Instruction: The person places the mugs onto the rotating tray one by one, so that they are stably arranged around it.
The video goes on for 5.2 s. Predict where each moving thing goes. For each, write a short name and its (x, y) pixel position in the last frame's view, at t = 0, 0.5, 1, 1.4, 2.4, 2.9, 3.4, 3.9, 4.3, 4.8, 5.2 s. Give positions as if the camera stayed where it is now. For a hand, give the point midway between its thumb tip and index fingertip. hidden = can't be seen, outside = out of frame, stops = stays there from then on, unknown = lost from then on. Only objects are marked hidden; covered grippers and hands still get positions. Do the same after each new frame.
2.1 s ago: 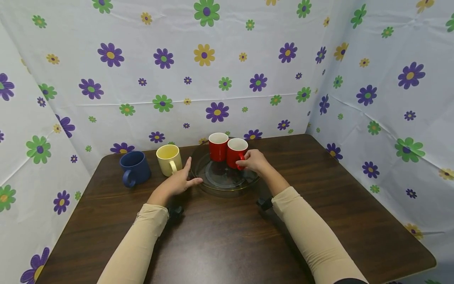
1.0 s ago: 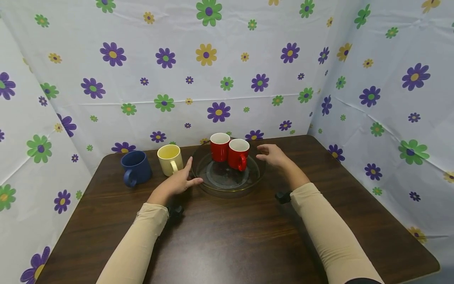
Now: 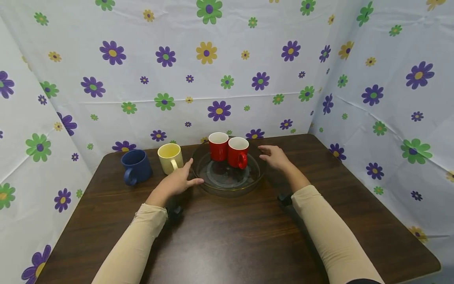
left hand: (195, 170) (196, 172) (195, 173) (194, 171) (194, 171) (183, 171) (172, 170) (162, 169) (163, 167) (161, 167) (160, 166)

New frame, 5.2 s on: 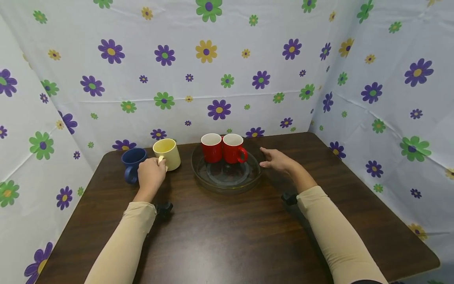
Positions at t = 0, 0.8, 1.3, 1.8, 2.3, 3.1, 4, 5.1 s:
yellow mug: (167, 154) (171, 153) (172, 152) (172, 150) (174, 148) (177, 146) (182, 147) (190, 148)
left hand: (160, 165) (161, 163) (163, 160) (163, 158) (164, 155) (167, 154) (172, 152) (178, 152)

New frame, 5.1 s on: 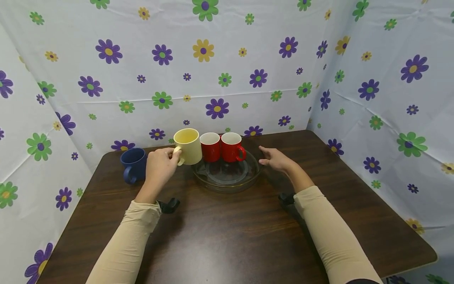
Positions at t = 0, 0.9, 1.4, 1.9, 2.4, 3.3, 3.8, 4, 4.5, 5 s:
yellow mug: (188, 147) (197, 149) (202, 148) (206, 151) (210, 151) (219, 157) (221, 158) (222, 158) stops
left hand: (177, 151) (185, 153) (191, 154) (195, 156) (199, 156) (208, 160) (210, 160) (211, 161) (213, 161) (215, 161)

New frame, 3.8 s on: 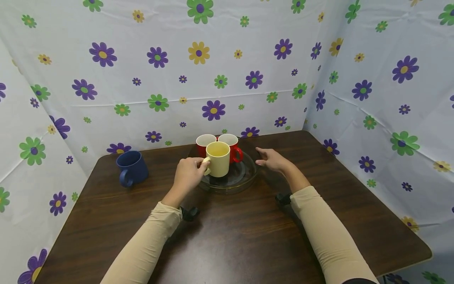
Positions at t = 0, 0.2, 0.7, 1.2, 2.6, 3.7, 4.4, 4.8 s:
yellow mug: (218, 159) (219, 159) (220, 159) (222, 160) (229, 163) stops
left hand: (207, 162) (208, 163) (209, 162) (212, 163) (219, 167) (219, 171) (217, 168) (192, 150)

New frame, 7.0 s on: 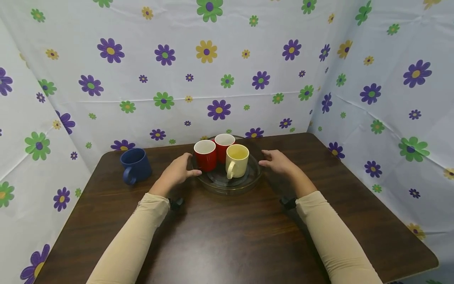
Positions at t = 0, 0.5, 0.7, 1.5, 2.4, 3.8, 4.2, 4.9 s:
red mug with white interior: (206, 155) (205, 157) (205, 157) (205, 159) (205, 163) stops
left hand: (194, 165) (194, 166) (192, 164) (193, 162) (196, 170) (128, 169) (127, 177) (128, 175)

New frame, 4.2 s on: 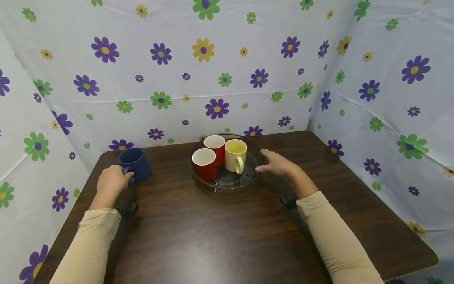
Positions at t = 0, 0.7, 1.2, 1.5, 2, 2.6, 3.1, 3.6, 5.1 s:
dark blue mug: (135, 163) (135, 164) (132, 163) (132, 162) (133, 160) (134, 160) (135, 160) (138, 159) (143, 156)
left hand: (124, 178) (125, 176) (123, 176) (122, 176) (123, 173) (124, 173) (126, 173) (127, 172) (131, 168)

